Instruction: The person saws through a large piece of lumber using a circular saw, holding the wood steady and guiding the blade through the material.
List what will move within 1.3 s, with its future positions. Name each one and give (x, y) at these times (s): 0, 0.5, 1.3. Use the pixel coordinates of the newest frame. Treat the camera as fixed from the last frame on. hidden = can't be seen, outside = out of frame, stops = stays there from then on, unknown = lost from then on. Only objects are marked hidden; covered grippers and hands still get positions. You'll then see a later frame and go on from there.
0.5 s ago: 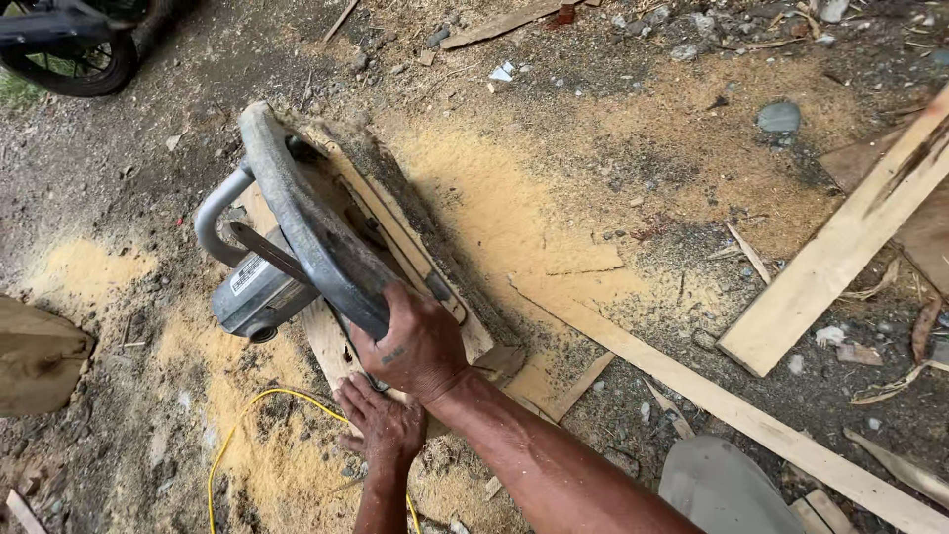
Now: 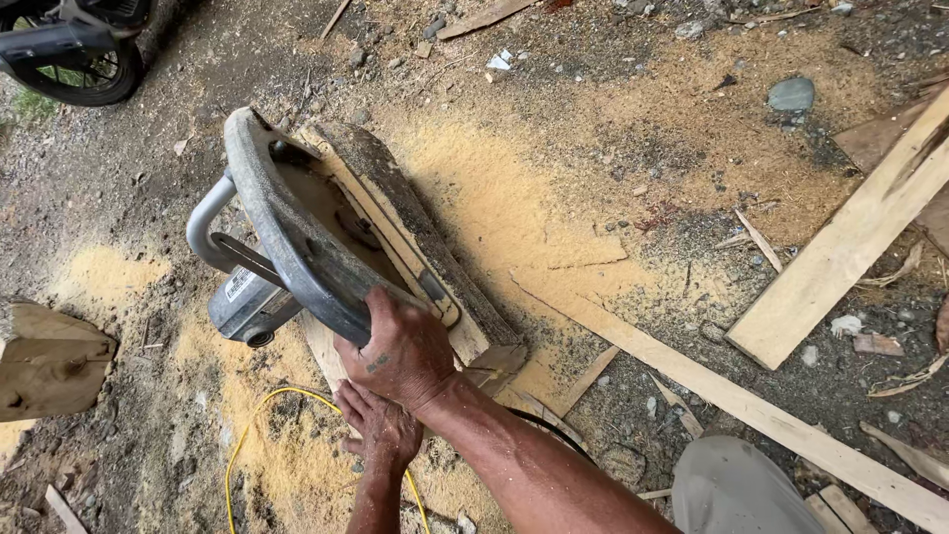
grey circular saw: (301, 248) (294, 247) (280, 247)

